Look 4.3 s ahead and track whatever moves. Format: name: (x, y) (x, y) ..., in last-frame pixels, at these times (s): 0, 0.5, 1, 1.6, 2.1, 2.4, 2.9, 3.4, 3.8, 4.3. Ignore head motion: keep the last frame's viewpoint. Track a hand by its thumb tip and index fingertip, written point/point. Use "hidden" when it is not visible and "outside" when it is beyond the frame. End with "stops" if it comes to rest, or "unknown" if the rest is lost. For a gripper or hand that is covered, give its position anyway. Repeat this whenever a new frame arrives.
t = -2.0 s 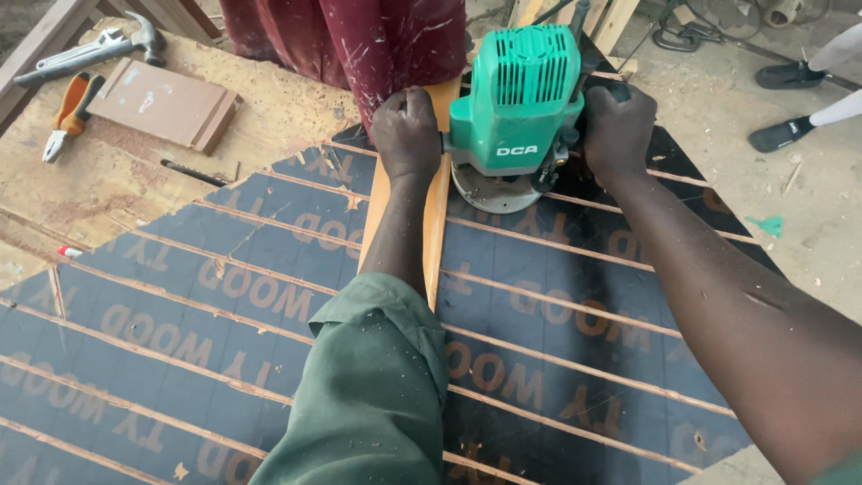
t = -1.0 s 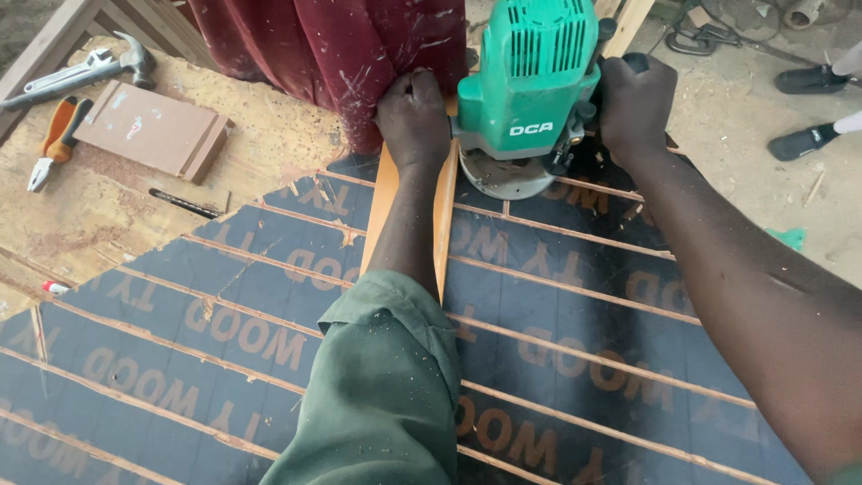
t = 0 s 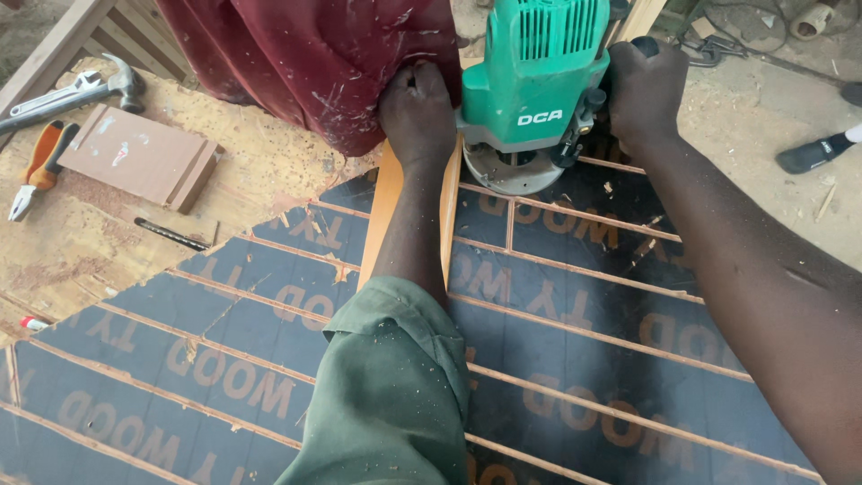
green DCA electric router: (535, 86) (535, 69) (537, 47) (537, 23) (536, 54) (531, 134) (522, 371) (526, 468) outside outside
left hand: (419, 69)/(433, 90) (423, 55)/(447, 75) (431, 50)/(455, 43) (431, 18)/(453, 37) (443, 55)/(443, 51) (413, 107)/(438, 107) (373, 337)/(393, 354) (351, 466)/(381, 483) outside outside
right hand: (614, 50)/(634, 81) (612, 34)/(637, 61) (610, 17)/(632, 42) outside/(631, 20) (619, 22)/(630, 54) (631, 114)/(643, 143) (673, 338)/(668, 376) (654, 401)/(650, 441) outside outside

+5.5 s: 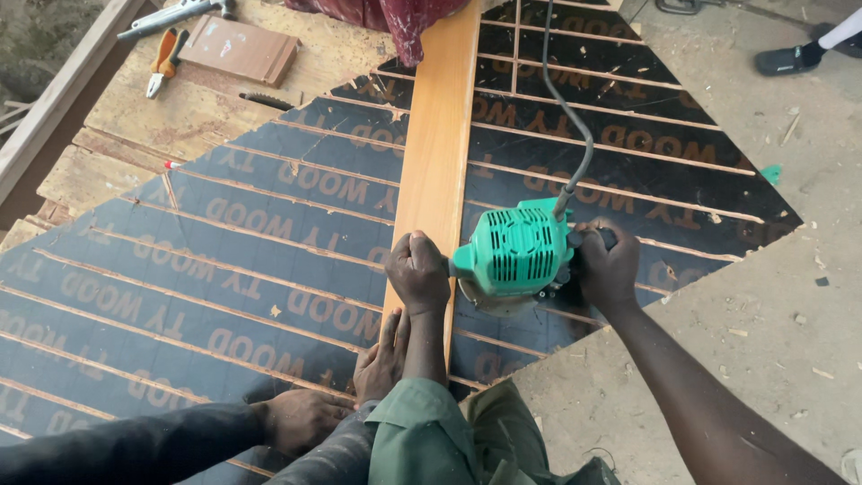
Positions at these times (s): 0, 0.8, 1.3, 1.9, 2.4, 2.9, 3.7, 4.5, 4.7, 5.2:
green DCA electric router: (513, 253) (516, 180) (520, 142) (524, 102) (526, 62) (527, 10) (521, 164) (517, 257) (515, 270) (509, 381)
left hand: (414, 235)/(434, 257) (423, 164)/(441, 184) (429, 125)/(446, 147) (435, 87)/(450, 107) (436, 55)/(448, 78) (446, 11)/(452, 25) (435, 145)/(448, 164) (429, 237)/(426, 229) (428, 242)/(422, 244) (417, 334)/(411, 339)
right hand: (586, 229)/(584, 247) (585, 153)/(582, 172) (586, 119)/(585, 136) (586, 79)/(585, 97) (587, 34)/(598, 58) outside/(591, 3) (591, 133)/(593, 155) (596, 226)/(596, 245) (596, 233)/(595, 254) (593, 360)/(591, 377)

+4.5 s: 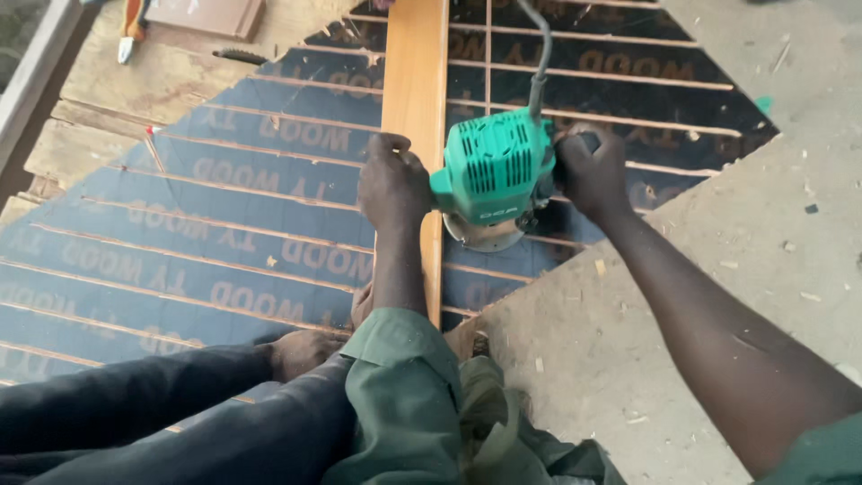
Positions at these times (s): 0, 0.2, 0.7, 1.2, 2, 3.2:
green DCA electric router: (492, 172) (490, 185) (489, 285) (490, 292) (497, 243) (491, 240)
left hand: (404, 158)/(401, 151) (404, 163)/(399, 167) (400, 251)/(396, 257) (387, 273)/(391, 259) (387, 230)/(408, 252) (384, 221)/(393, 228)
right hand: (566, 136)/(568, 156) (566, 143)/(567, 164) (564, 256)/(563, 271) (558, 262)/(557, 275) (564, 210)/(564, 212) (562, 210)/(563, 221)

